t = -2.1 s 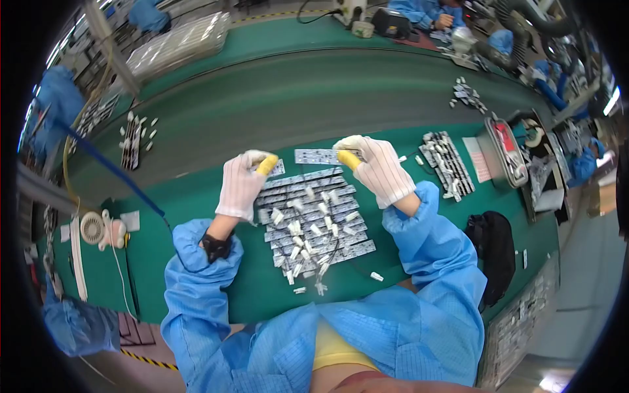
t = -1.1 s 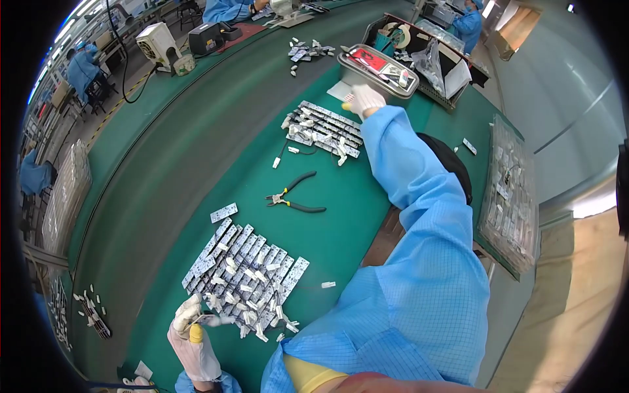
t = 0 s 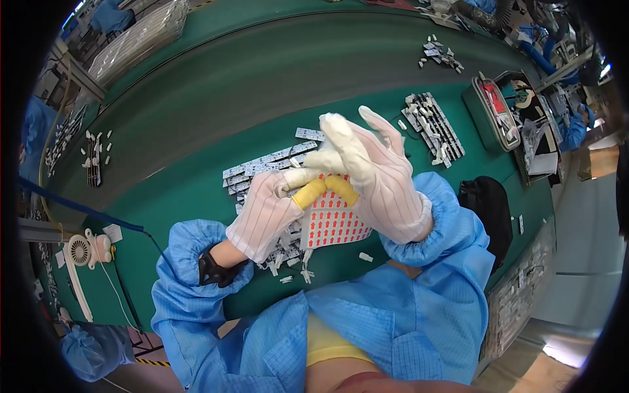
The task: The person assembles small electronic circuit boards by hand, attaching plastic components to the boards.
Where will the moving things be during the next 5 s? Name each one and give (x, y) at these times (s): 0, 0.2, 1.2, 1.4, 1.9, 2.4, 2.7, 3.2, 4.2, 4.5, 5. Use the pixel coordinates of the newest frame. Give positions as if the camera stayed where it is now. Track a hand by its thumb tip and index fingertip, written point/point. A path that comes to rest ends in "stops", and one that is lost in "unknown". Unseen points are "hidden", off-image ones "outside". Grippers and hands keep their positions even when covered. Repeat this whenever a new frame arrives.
sheet of red arrow stickers: (336, 216) (336, 217) (347, 181) (372, 145) (458, 120) (463, 130) stops
small white LED circuit board with wire: hidden hidden hidden (307, 200) (294, 212) (279, 207) (290, 211) (264, 223) (267, 223) (297, 221) (529, 173)
left hand: (318, 197)/(320, 181) (300, 204)/(310, 181) (316, 192)/(319, 177) (310, 186)/(314, 167) (288, 190)/(297, 185) (279, 223)/(283, 179) (290, 231)/(283, 172) (271, 239)/(263, 184) (280, 241)/(268, 190) (295, 238)/(292, 194) (275, 234)/(253, 160)
right hand: (337, 179)/(317, 141) (330, 175)/(325, 137) (368, 146)/(410, 64) (405, 120)/(416, 58) (467, 92)/(466, 69) (452, 110)/(479, 88) (366, 200)/(396, 73) (297, 222)/(297, 108) (292, 224)/(268, 203) (320, 202)/(304, 152) (530, 187)/(530, 178)

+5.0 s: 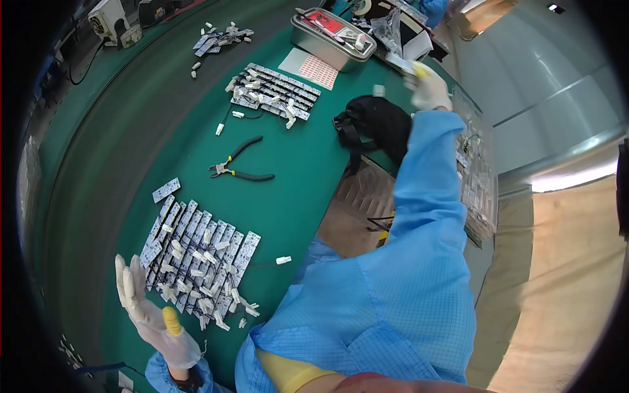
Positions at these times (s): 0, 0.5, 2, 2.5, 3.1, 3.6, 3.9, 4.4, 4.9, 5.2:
small white LED circuit board with wire: (166, 190) (166, 190) (174, 301) (174, 305) (166, 316) (164, 320) (162, 317) (153, 323) (121, 337) (127, 309)
small white LED circuit board with wire: (150, 253) (150, 253) (150, 253) (150, 253) (150, 253) (150, 253) (150, 253) (150, 253) (155, 279) (182, 310)
left hand: (173, 320)/(123, 269) (143, 318)/(129, 295) (186, 336)/(150, 313) (184, 338)/(151, 320) (178, 334)/(146, 319) (179, 336)/(149, 322) (186, 336)/(154, 319) (148, 331)/(142, 297) (126, 333)/(113, 318) (189, 316)/(148, 290)
right hand: (411, 76)/(405, 68) (416, 48)/(413, 42) (175, 313)/(153, 282) (182, 311)/(157, 277) (187, 321)/(153, 291) (182, 319)/(152, 292) (168, 312)/(158, 292) (160, 306)/(138, 289) (151, 279)/(133, 266) (177, 315)/(136, 283)

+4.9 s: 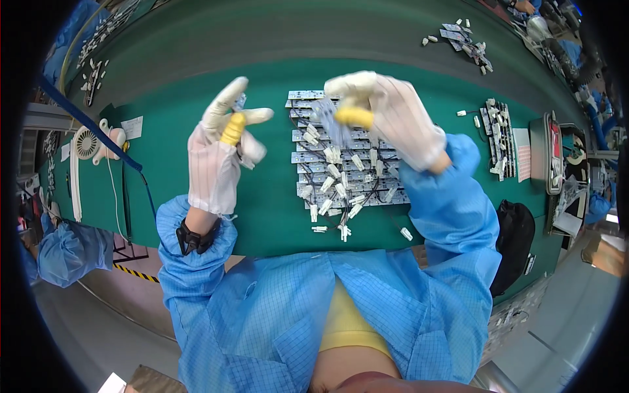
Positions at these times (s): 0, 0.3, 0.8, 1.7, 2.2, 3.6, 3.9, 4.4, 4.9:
small white LED circuit board with wire: (239, 103) (310, 97) (280, 120) (320, 129) hidden (178, 7) stops
small white LED circuit board with wire: (331, 121) (336, 170) (320, 152) (333, 156) (322, 185) outside stops
bunch of wired circuit boards with red stickers: (464, 43) (464, 43) (464, 43) (464, 43) (464, 43) (404, 30) (363, 78) (374, 71) (374, 71)
small LED circuit board with red arrow sticker: hidden hidden hidden hidden hidden hidden (351, 87) (344, 102) (344, 102)
left hand: (239, 108)/(235, 85) (335, 181)/(332, 121) (321, 180)/(300, 130) (308, 181)/(293, 132) (295, 175)/(290, 146) (353, 222)/(379, 185) (350, 222)/(380, 188) (356, 225)/(383, 188) (356, 223)/(380, 186)
right hand: (337, 118)/(332, 90) (339, 170)/(330, 103) (345, 172)/(339, 105) (371, 182)/(351, 119) (362, 159)/(351, 173) (394, 33)/(391, 21) (357, 86)/(345, 64) (362, 28)/(361, 23) (382, 50)/(373, 38)

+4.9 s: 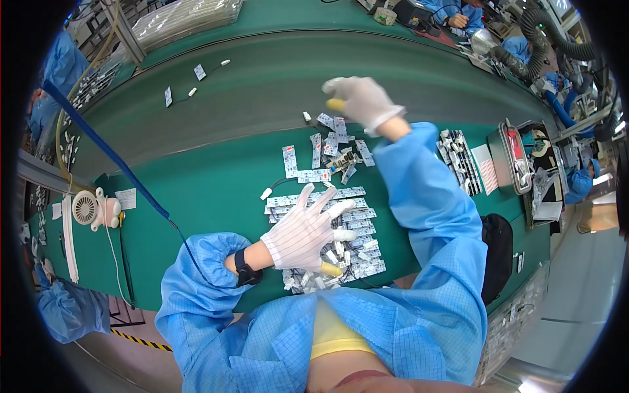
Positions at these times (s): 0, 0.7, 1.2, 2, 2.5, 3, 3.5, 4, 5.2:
small LED circuit board with red arrow sticker: hidden (312, 197) (309, 199) (318, 213) (318, 215) (318, 217) (328, 219) (327, 221) (322, 218)
left hand: (340, 270)/(356, 234) (320, 217)/(306, 176) (317, 218)/(302, 189) (319, 238)/(303, 207) (313, 237)/(304, 207) (314, 239)/(307, 213) (323, 240)/(314, 210) (323, 244)/(309, 214) (317, 237)/(310, 212)
right hand: (340, 114)/(331, 104) (329, 195)/(319, 175) (327, 203)/(313, 165) (329, 213)/(318, 169) (332, 215)/(324, 162) (330, 218)/(323, 168) (340, 211)/(368, 130) (334, 203)/(326, 164) (333, 214)/(328, 190)

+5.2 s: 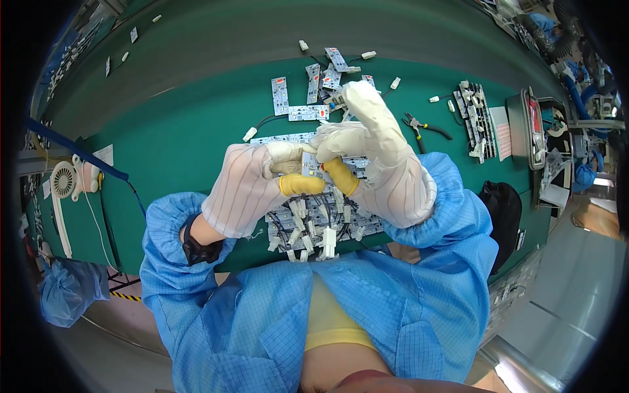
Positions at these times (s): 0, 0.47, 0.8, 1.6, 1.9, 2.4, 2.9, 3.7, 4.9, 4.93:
small LED circuit board with red arrow sticker: (314, 166) (322, 175) (296, 171) (292, 178) (279, 177) (308, 140) (303, 139) (303, 141) (297, 140) (297, 141)
left hand: (308, 190)/(301, 158) (313, 188)/(313, 156) (294, 181)/(283, 150) (286, 182)/(280, 162) (276, 185)/(274, 161) (299, 173)/(286, 123) (291, 176)/(282, 126) (285, 175)/(275, 122) (283, 161)/(275, 119) (283, 161)/(275, 119)
right hand: (328, 161)/(322, 132) (402, 102)/(439, 45) (499, 110)/(511, 97) (488, 125)/(495, 118) (504, 111)/(506, 106) (334, 147)/(325, 109) (335, 155)/(324, 112) (333, 162)/(326, 106) (330, 172)/(327, 102) (330, 174)/(326, 105)

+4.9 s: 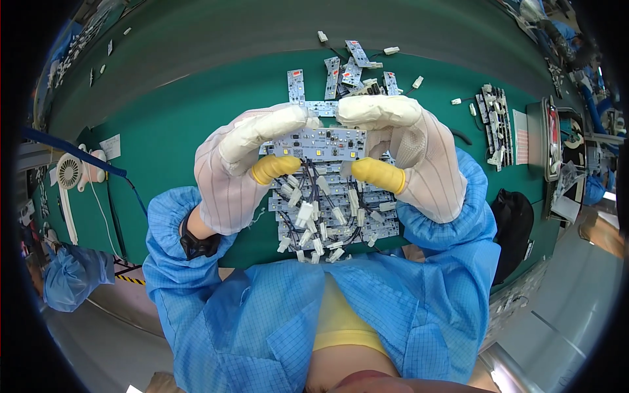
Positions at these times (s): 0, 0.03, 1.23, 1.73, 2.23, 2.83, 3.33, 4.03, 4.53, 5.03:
small LED circuit board with red arrow sticker: (316, 144) (315, 145) (202, 106) stops
small LED circuit board with red arrow sticker: (321, 108) (321, 108) (321, 108) (321, 108) (327, 155) (305, 160) (312, 154) (315, 153) (314, 150) (320, 153)
left hand: (298, 165)/(292, 119) (299, 165)/(292, 119) (190, 105)/(193, 82) (278, 126)/(273, 116) (305, 187)/(304, 117) (308, 187)/(300, 143) (309, 182)/(305, 140) (317, 179)/(314, 138) (314, 180)/(311, 139) (320, 183)/(321, 142)
right hand: (350, 181)/(350, 105) (350, 184)/(349, 108) (397, 100)/(397, 58) (377, 119)/(384, 67) (342, 195)/(329, 88) (355, 161)/(348, 132) (362, 149)/(364, 128) (372, 157)/(376, 123) (372, 146)/(370, 112) (363, 144)/(374, 121)

